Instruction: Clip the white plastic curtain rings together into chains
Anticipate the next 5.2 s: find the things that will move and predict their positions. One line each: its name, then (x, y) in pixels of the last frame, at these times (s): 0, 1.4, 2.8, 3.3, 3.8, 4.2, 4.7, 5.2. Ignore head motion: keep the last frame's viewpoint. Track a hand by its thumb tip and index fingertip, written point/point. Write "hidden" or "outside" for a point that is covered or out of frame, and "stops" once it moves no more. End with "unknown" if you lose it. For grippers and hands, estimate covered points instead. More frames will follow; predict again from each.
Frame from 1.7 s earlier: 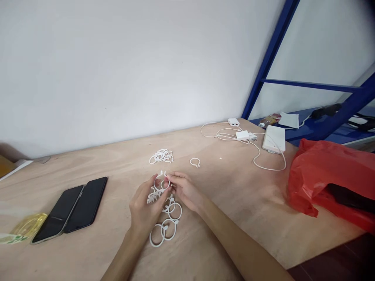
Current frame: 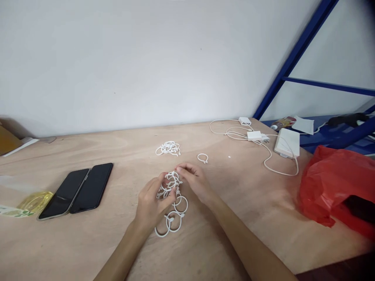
white plastic curtain ring: (203, 158) (169, 181) hidden hidden hidden hidden hidden hidden
white plastic curtain ring: hidden hidden hidden (177, 152) (184, 157) (174, 181) stops
left hand: (172, 186)/(170, 173) (175, 185)/(171, 176) (169, 193)/(173, 172) (169, 191)/(173, 174) (172, 185)/(171, 173) (178, 187)/(171, 174) (175, 187)/(174, 176) (174, 186)/(176, 178)
right hand: (180, 167)/(178, 170) (175, 173)/(174, 166) (186, 158)/(183, 159) (180, 155)/(181, 154) (189, 157)/(190, 155) (182, 176)/(179, 173) stops

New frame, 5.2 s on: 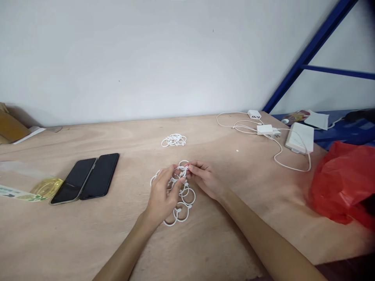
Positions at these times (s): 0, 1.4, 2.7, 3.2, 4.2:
white plastic curtain ring: (181, 173) (200, 190) stops
white plastic curtain ring: hidden (183, 141) (195, 139) (206, 145) (181, 176)
right hand: (189, 167)/(187, 168) (188, 142)/(187, 141) (200, 139)/(201, 137) (211, 146)/(210, 144) (185, 166)/(183, 164)

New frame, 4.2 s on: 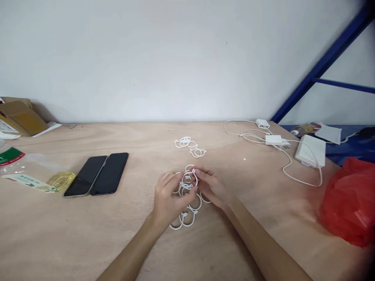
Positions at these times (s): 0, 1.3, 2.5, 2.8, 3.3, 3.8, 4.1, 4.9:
white plastic curtain ring: (199, 153) (204, 155) (184, 178) (184, 175) (188, 174) (189, 173) (188, 174) hidden
white plastic curtain ring: (195, 151) (195, 151) (195, 151) (195, 151) (195, 151) (195, 151) (195, 151) (198, 163)
left hand: (194, 185)/(190, 176) (187, 188)/(191, 171) (185, 177)/(189, 172) (185, 176)/(190, 169) (190, 180)/(188, 168) (189, 180)/(191, 174) (188, 181)/(190, 173) (189, 183)/(188, 167)
right hand: (195, 171)/(192, 169) (202, 162)/(202, 158) (188, 177)/(180, 182) (187, 176)/(180, 177) (191, 169)/(189, 170) (191, 168)/(188, 172) (192, 166)/(190, 172) (200, 160)/(195, 160)

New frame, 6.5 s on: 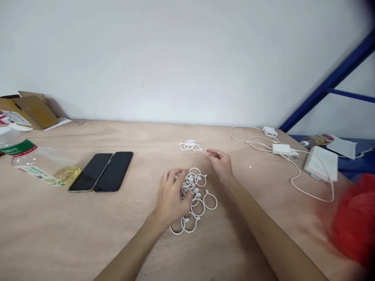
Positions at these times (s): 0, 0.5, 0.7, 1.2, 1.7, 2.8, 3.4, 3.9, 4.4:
white plastic curtain ring: (197, 148) (199, 151) (206, 154) (200, 169) (192, 180) hidden hidden hidden hidden
white plastic curtain ring: hidden hidden hidden hidden hidden (201, 152) (199, 151) (215, 145) hidden
left hand: (185, 190)/(190, 170) (186, 187)/(190, 170) (187, 186)/(191, 171) (192, 184)/(190, 168) (195, 187)/(193, 173) (188, 188)/(192, 171) stops
right hand: (207, 154)/(206, 151) (206, 151)/(204, 152) (213, 154)/(211, 155) (209, 166)/(209, 167) (203, 175)/(199, 176) (204, 161)/(203, 163) (199, 155)/(196, 154) (218, 146)/(217, 148) unknown

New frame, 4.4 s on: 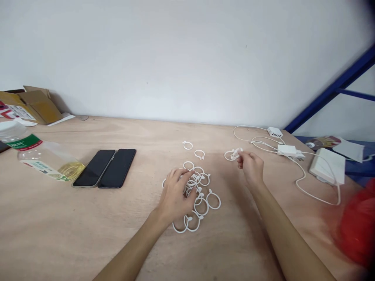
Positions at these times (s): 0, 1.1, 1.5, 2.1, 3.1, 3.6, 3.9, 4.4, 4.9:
white plastic curtain ring: hidden (199, 179) (205, 184) (202, 181) (201, 182) (201, 185) hidden hidden hidden
white plastic curtain ring: (199, 154) (199, 154) (199, 154) (199, 154) (199, 154) (199, 154) (199, 154) (202, 158) (200, 172)
left hand: (192, 187)/(196, 172) (196, 187)/(196, 175) (197, 192)/(202, 175) (200, 186)/(201, 176) (200, 188)/(200, 178) (199, 189)/(202, 181) (190, 188)/(196, 174) (189, 188)/(197, 174) (196, 185)/(194, 165)

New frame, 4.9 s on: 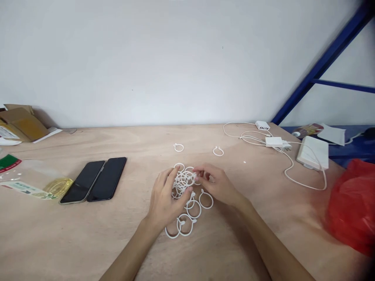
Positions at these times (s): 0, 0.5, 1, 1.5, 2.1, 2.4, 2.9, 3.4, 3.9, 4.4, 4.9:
white plastic curtain ring: (190, 173) (187, 183) (188, 185) hidden hidden hidden hidden hidden hidden hidden hidden
white plastic curtain ring: (218, 151) (218, 151) (218, 151) (218, 151) (203, 169) (189, 179) (179, 179) (183, 184) (185, 184) (183, 181) hidden
left hand: (186, 187)/(182, 167) (189, 189)/(187, 179) (190, 190)/(191, 181) (186, 192)/(189, 175) (188, 190)/(189, 176) (189, 189)/(188, 177) (186, 185)/(178, 168) (189, 187)/(186, 177) (190, 190)/(186, 176) (185, 187)/(185, 173) (177, 187)/(182, 171)
right hand: (196, 175)/(191, 170) (193, 176)/(189, 173) (189, 177)/(187, 184) (213, 163)/(216, 152) (202, 164)/(199, 164) (187, 175)/(185, 179) (186, 176)/(184, 179) (188, 174)/(184, 173) (190, 173)/(188, 176) (189, 172)/(188, 174) (181, 154)/(178, 151)

